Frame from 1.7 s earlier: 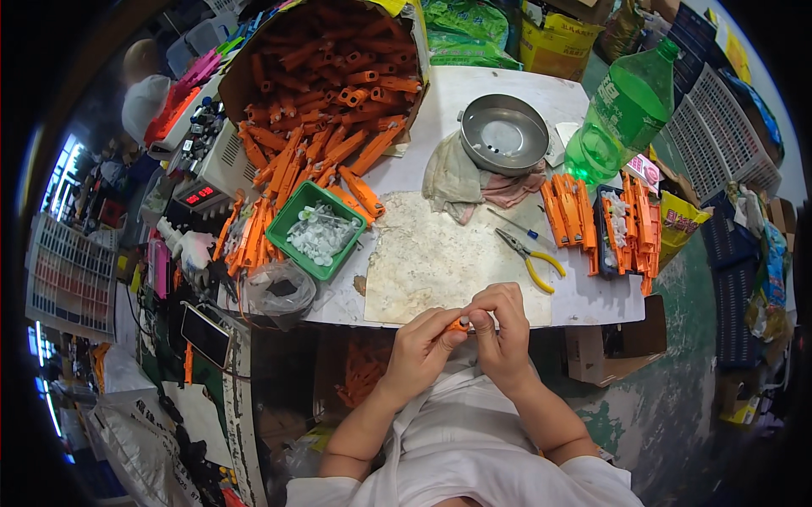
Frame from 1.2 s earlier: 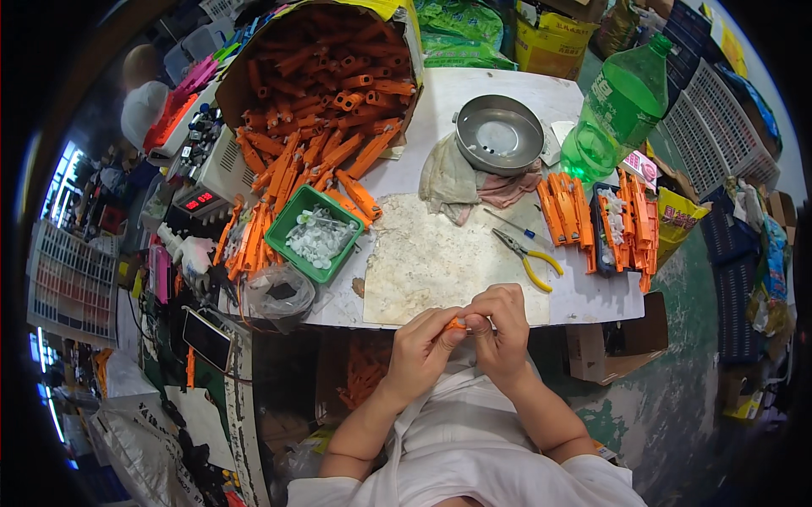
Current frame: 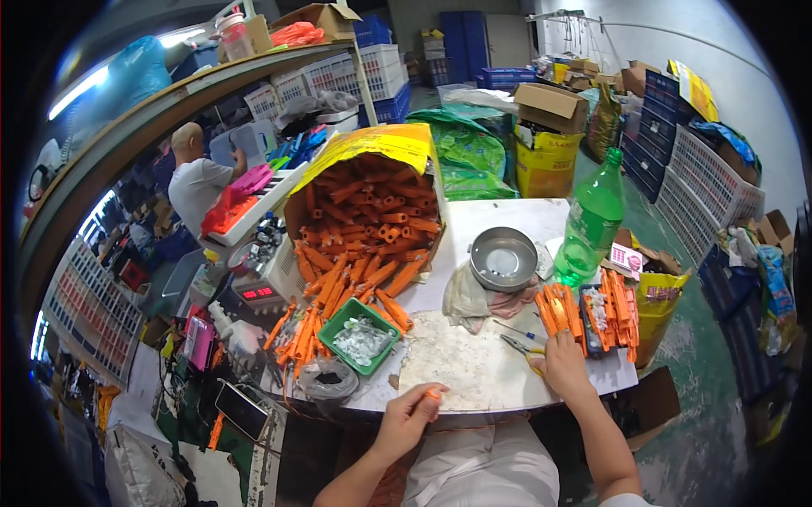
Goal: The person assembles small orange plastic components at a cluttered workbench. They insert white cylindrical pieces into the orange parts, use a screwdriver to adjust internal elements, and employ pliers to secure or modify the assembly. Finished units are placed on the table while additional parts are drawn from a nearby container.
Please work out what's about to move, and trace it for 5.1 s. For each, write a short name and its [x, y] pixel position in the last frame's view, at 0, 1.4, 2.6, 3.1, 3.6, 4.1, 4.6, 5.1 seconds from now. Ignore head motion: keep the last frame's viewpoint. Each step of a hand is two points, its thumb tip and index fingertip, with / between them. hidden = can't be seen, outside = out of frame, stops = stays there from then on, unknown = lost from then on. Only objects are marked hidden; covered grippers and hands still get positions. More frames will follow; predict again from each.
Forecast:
orange plastic housing: [431, 397] [440, 428] [371, 399] [467, 437] [455, 436] [458, 433] [444, 381] [445, 408]
yellow-handled pliers: [529, 354] [491, 408] [516, 419] [501, 451] [512, 436] [518, 424] [523, 399] [512, 403]
small white cylindrical insert: hidden hidden [494, 404] [494, 450] [478, 433] [474, 428] hidden hidden
left hand: [437, 398]/[446, 388] [450, 406]/[457, 421] [366, 372]/[379, 370] [494, 455]/[494, 438] [481, 441]/[476, 427] [475, 433]/[471, 417] [451, 388]/[448, 376] [472, 401]/[469, 406]
right hand: [530, 362]/[545, 351] [486, 426]/[501, 416] [514, 429]/[515, 446] [509, 460]/[498, 483] [506, 456]/[512, 451] [527, 440]/[541, 427] [528, 414]/[541, 407] [521, 418]/[531, 408]

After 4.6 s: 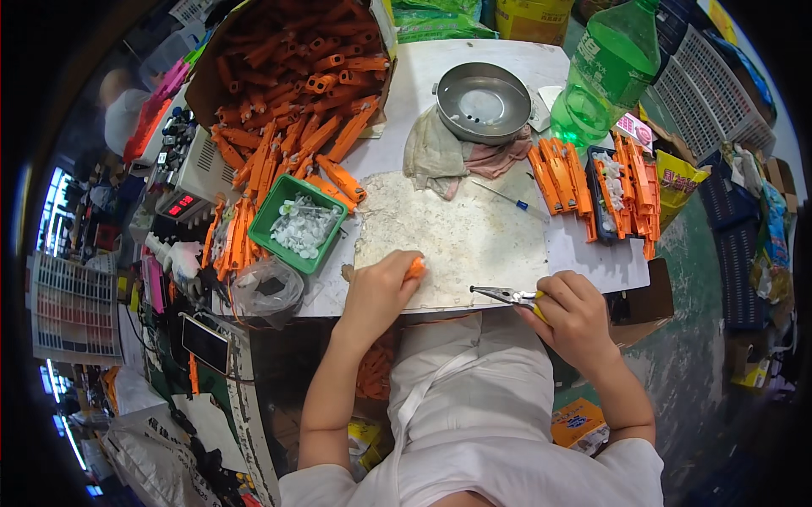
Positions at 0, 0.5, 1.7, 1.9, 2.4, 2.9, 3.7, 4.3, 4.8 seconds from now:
orange plastic housing: [414, 267] [417, 309] [436, 331] [438, 333] [435, 324] [451, 336] [453, 341] [453, 328] [446, 337]
yellow-handled pliers: [520, 299] [505, 304] [504, 259] stops
left hand: [424, 276]/[419, 260] [451, 298]/[448, 303] [462, 317]/[460, 320] [465, 323]/[461, 324] [465, 314]/[465, 314] [416, 294]/[464, 281] [417, 291]/[464, 288] [417, 288]/[464, 276] [404, 287]/[455, 281]
right hand: [525, 315]/[542, 309] [517, 319]/[529, 308] [475, 326]/[480, 315] [477, 327]/[482, 319] [482, 323]/[488, 312] [465, 314]/[467, 305] [455, 308]/[461, 300] [454, 317]/[451, 297] [464, 339]/[459, 305]

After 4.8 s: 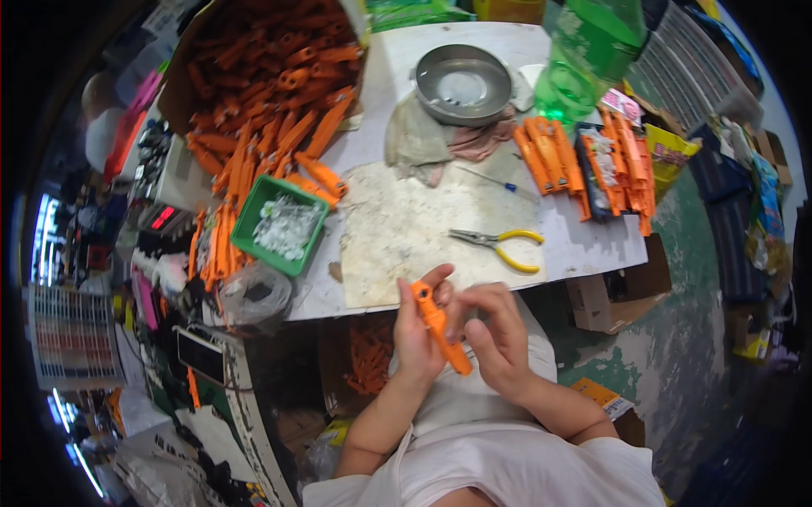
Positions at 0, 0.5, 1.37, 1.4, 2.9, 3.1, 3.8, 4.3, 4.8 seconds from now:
orange plastic housing: [440, 328] [414, 335] [376, 335] [364, 320] [444, 339] [444, 339] [452, 346] [456, 339] [451, 364]
left hand: [393, 281]/[445, 270] [369, 285]/[418, 274] [343, 300]/[374, 293] [341, 303]/[370, 298] [405, 289]/[448, 299] [407, 289]/[450, 298] [426, 291]/[459, 303] [437, 284]/[466, 296] [457, 320]/[476, 339]
right hand: [458, 330]/[451, 295] outside [310, 457]/[300, 448] [337, 388]/[331, 375] [450, 301]/[441, 287] [450, 300]/[442, 289] [457, 311]/[453, 303] [468, 297]/[465, 295] [475, 336]/[473, 329]

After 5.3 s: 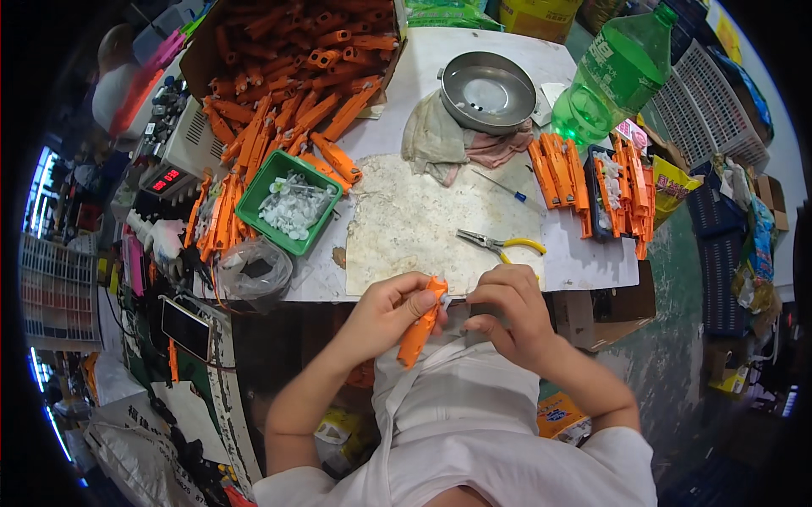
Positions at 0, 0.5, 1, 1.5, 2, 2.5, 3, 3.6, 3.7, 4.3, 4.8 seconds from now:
orange plastic housing: [421, 323] [448, 334] [373, 361] [421, 322] [428, 273] [432, 235] [506, 152] [505, 153] [505, 154] [513, 142] hidden
orange plastic housing: [350, 113] [350, 113] [350, 113] [350, 113] [350, 113] [350, 113] [350, 113] [348, 93] [331, 102] [403, 304] [375, 276]
yellow test plug with wires: hidden hidden hidden [534, 312] [484, 326] [468, 285] [522, 201] [517, 200] [516, 200] [532, 190] [470, 315]
left hand: [436, 294]/[446, 303] [444, 298]/[454, 296] [345, 348]/[367, 323] [430, 344]/[410, 279] [457, 295]/[400, 225] [459, 252]/[405, 194] [378, 190]/[357, 150] [350, 116]/[334, 108] [344, 114]/[340, 103] [408, 320]/[411, 271] [408, 297]/[370, 233]
right hand: [463, 327]/[466, 305] [479, 321]/[488, 310] [515, 272]/[511, 269] [538, 303]/[533, 299] [446, 340]/[475, 312] [447, 283]/[465, 276] [504, 188]/[521, 197] [500, 190]/[516, 201] [500, 190]/[516, 200] [512, 180]/[519, 183] [429, 333]/[450, 304]

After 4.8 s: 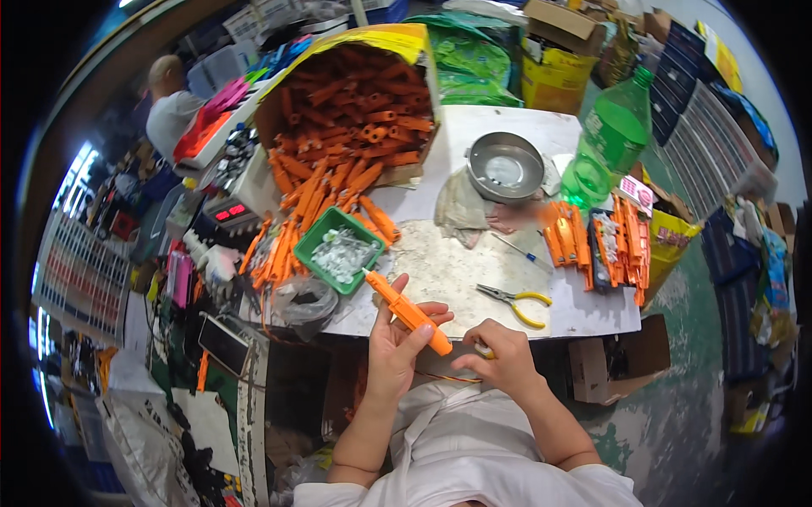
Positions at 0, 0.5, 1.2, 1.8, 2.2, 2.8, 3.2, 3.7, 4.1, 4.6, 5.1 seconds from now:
orange plastic housing: [409, 313] [450, 285] [525, 225] [445, 293] [483, 329] [473, 339] [470, 350] [470, 340] [473, 343] [474, 329] [474, 330]
small blue-handled screwdriver: [521, 251] [521, 251] [521, 251] [521, 251] [519, 247] [509, 308] [513, 317] [509, 329] [512, 334] [511, 345] [510, 351]
yellow test plug with wires: [483, 351] [482, 330] [535, 274] [555, 387] hidden hidden hidden hidden hidden hidden hidden
left hand: [433, 328]/[407, 280] [470, 300]/[447, 256] [447, 246]/[435, 215] [444, 289]/[451, 275] [479, 325]/[493, 307] [479, 343]/[486, 317] [479, 355]/[488, 333] [477, 346]/[483, 318] [481, 351]/[487, 326] [479, 334]/[483, 308] [478, 330]/[486, 312]
right hand: [448, 363]/[467, 342] [458, 327]/[478, 320] [514, 265]/[529, 271] [553, 361]/[554, 359] [533, 271]/[533, 259] [532, 330]/[525, 323] [532, 342]/[524, 334] [528, 356]/[522, 345] [531, 359]/[523, 350] [523, 373]/[517, 358] [539, 377]/[524, 361]

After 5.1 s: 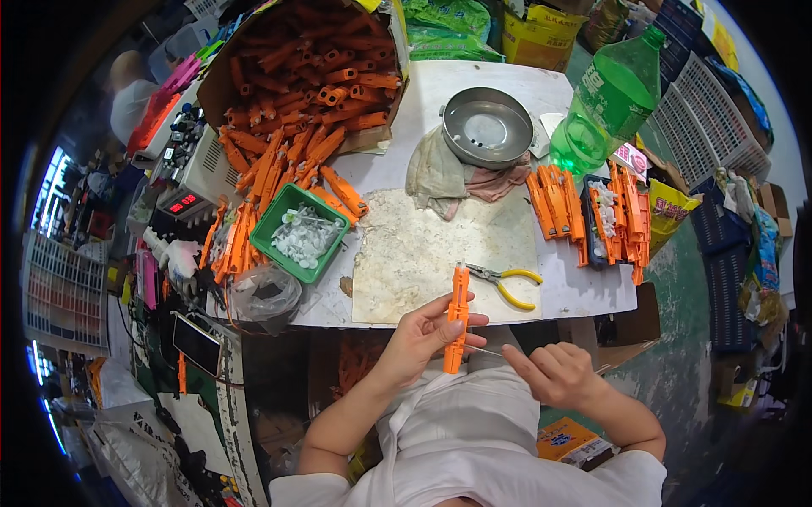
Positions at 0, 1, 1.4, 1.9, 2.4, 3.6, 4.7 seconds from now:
orange plastic housing: [457, 318] [441, 312] [444, 316] [441, 317] [441, 311] [432, 312] [423, 309]
small blue-handled screwdriver: [499, 355] [489, 320] [486, 323] [486, 325] [485, 328] [471, 340] [465, 352]
left hand: [461, 319]/[470, 294] [444, 325]/[442, 292] [440, 327]/[446, 298] [414, 330]/[440, 300] [432, 321]/[441, 296] [439, 326]/[437, 292] [431, 316]/[427, 285]
right hand: [530, 366]/[514, 350] [517, 330]/[514, 308] [520, 339]/[515, 319] [503, 343]/[499, 324] [509, 345]/[504, 326] [497, 350]/[488, 332] [493, 361]/[483, 342]

